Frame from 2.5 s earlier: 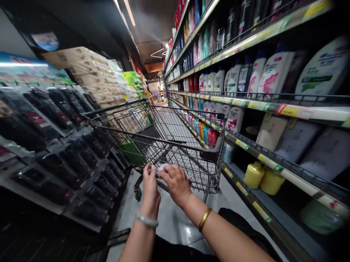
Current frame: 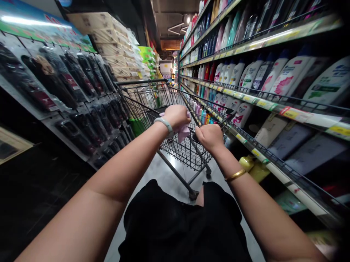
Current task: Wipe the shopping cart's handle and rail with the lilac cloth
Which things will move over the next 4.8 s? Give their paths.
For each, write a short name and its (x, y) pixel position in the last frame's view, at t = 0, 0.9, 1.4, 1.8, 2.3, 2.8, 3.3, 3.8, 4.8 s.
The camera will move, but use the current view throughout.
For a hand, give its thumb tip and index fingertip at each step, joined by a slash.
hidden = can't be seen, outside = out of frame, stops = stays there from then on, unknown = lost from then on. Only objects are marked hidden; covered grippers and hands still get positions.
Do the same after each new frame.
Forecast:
black wire shopping cart: (172, 120) (177, 116) (175, 118) (173, 120) (171, 122) (170, 122) (170, 122) (169, 122) (163, 125)
lilac cloth: (182, 128) (172, 116) (162, 118) (161, 127) (168, 151) (160, 154) (158, 142) (158, 154) (162, 160)
left hand: (191, 118)/(186, 118) (178, 112)/(176, 107) (163, 116)/(159, 114) (164, 132)/(161, 129) (170, 156)/(169, 151) (162, 157)/(162, 151) (165, 143)/(157, 134) (162, 152)/(153, 147) (166, 158)/(162, 153)
right hand: (196, 127)/(199, 135) (179, 130)/(181, 135) (178, 131)/(181, 137) (177, 132)/(181, 139) (174, 133)/(178, 140) (168, 134)/(174, 141) (167, 134)/(173, 141) (166, 135)/(171, 142) (165, 137)/(171, 143)

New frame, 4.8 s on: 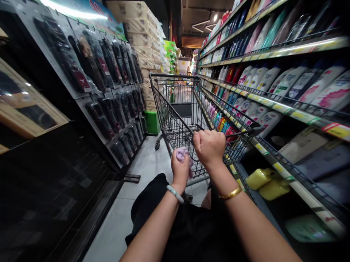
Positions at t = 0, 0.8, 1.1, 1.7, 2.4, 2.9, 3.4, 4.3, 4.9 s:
black wire shopping cart: (192, 120) (190, 120) (189, 120) (183, 121) (185, 122) (185, 120) (187, 121) (191, 120) (190, 117)
lilac cloth: (183, 156) (179, 153) (177, 154) (172, 151) (165, 149) (158, 134) (168, 139) (163, 150) (181, 144)
left hand: (187, 154)/(183, 149) (180, 151)/(177, 146) (177, 151)/(175, 146) (173, 148)/(171, 143) (169, 147)/(167, 143) (164, 133)/(161, 128) (171, 140)/(167, 134) (165, 148)/(159, 141) (178, 142)/(175, 134)
right hand: (195, 132)/(199, 140) (191, 133)/(195, 140) (189, 133)/(193, 140) (186, 139)/(196, 141) (175, 145)/(189, 143) (169, 142)/(182, 138) (190, 142)/(201, 138) (172, 138)/(184, 136) (181, 138)/(180, 134)

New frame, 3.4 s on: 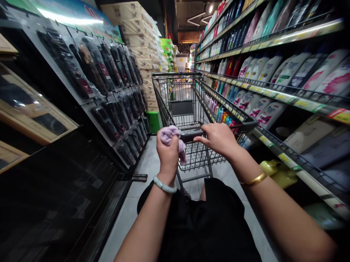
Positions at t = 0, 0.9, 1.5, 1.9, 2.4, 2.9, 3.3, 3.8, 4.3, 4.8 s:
black wire shopping cart: (189, 118) (192, 116) (191, 114) (194, 111) (186, 114) (182, 115) (183, 116) (185, 116) (185, 117) (191, 116)
lilac cloth: (172, 137) (167, 147) (184, 141) (178, 129) (181, 125) (186, 127) (196, 125) (217, 123) (212, 122) (206, 135)
left hand: (175, 137)/(170, 132) (169, 146)/(163, 139) (181, 139)/(178, 132) (161, 127)/(177, 115) (170, 124)/(170, 120) (168, 128)/(170, 124) (169, 129)/(173, 131) (173, 129)/(176, 131) (174, 128)/(177, 129) (192, 129)/(181, 138)
right hand: (193, 139)/(204, 134) (175, 136)/(187, 133) (184, 135)/(183, 131) (179, 138)/(170, 120) (171, 126)/(170, 129) (181, 130)/(177, 131) (189, 128)/(183, 130) (208, 124)/(206, 124) (214, 124)/(212, 123) (206, 145)/(203, 137)

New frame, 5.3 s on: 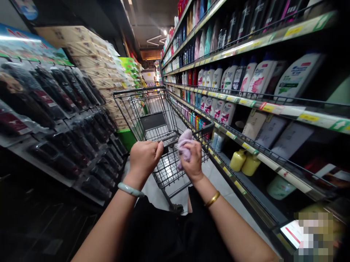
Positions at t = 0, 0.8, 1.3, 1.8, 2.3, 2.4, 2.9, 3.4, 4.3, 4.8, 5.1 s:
black wire shopping cart: (160, 131) (164, 131) (164, 132) (160, 133) (158, 134) (157, 134) (156, 134) (155, 133) (152, 133) (150, 133) (149, 133)
lilac cloth: (184, 146) (174, 165) (177, 165) (173, 178) (167, 168) (163, 161) (167, 160) (169, 173) (163, 163) (159, 163) (160, 154)
left hand: (162, 143)/(156, 155) (171, 140)/(166, 151) (169, 141)/(164, 152) (166, 141)/(161, 154) (147, 150)/(144, 164) (146, 150)/(142, 164) (151, 148)/(150, 158) (164, 143)/(160, 152) (146, 145)/(142, 156) (139, 144)/(136, 154) (143, 142)/(142, 148)
right hand: (183, 151)/(184, 146) (175, 170)/(172, 162) (175, 171)/(172, 164) (173, 177)/(169, 172) (166, 169)/(161, 164) (164, 162)/(159, 156) (168, 162)/(163, 156) (170, 168)/(164, 163) (163, 163)/(160, 159) (160, 164)/(157, 161) (160, 158)/(159, 156)

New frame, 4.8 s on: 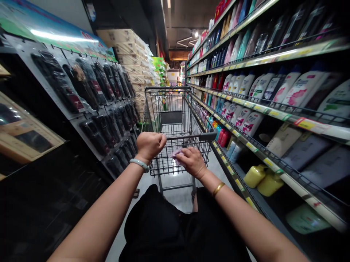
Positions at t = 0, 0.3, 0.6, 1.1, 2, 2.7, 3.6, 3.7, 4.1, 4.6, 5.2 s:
black wire shopping cart: (174, 127) (174, 127) (172, 126) (172, 126) (168, 127) (172, 127) (176, 128) (176, 127) (177, 127) (179, 128) (182, 128)
lilac cloth: (177, 156) (179, 148) (181, 140) (178, 150) hidden hidden (190, 164) (194, 153) (193, 162) (193, 158) (192, 149)
left hand: (164, 134)/(159, 143) (168, 134)/(165, 139) (177, 133)/(174, 139) (177, 133)/(174, 139) (178, 134)/(175, 140) (185, 137)/(182, 142) (188, 139)/(185, 144) (188, 139)/(185, 144) (185, 139)/(182, 146) (180, 142)/(176, 148) (174, 138)/(170, 145)
right hand: (178, 156)/(175, 153) (179, 151)/(177, 149) (179, 146)/(178, 144) (172, 159)/(172, 158) (155, 171)/(153, 167) (176, 168)/(175, 167) (192, 168)/(191, 167) (195, 161)/(193, 158) (194, 166)/(192, 165) (194, 165)/(192, 162) (194, 157)/(193, 154)

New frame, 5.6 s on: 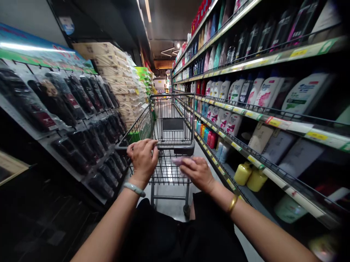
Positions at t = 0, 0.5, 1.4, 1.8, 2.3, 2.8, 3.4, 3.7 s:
black wire shopping cart: (165, 135) (165, 137) (161, 135) (158, 134) (157, 134) (162, 135) (162, 138) (160, 140)
lilac cloth: (179, 162) (182, 167) (165, 167) (159, 169) (166, 164) (162, 163) (156, 155) (164, 164)
left hand: (157, 145)/(159, 143) (179, 147)/(177, 147) (166, 144)/(163, 148) (156, 143)/(151, 151) (155, 145)/(153, 150) (152, 148)/(146, 160) (147, 152)/(142, 166) (147, 153)/(142, 167)
right hand: (181, 169)/(180, 166) (179, 174)/(177, 172) (166, 175)/(166, 175) (161, 176)/(160, 174) (166, 167)/(165, 159) (161, 163)/(163, 157) (154, 155)/(155, 148) (163, 164)/(161, 158)

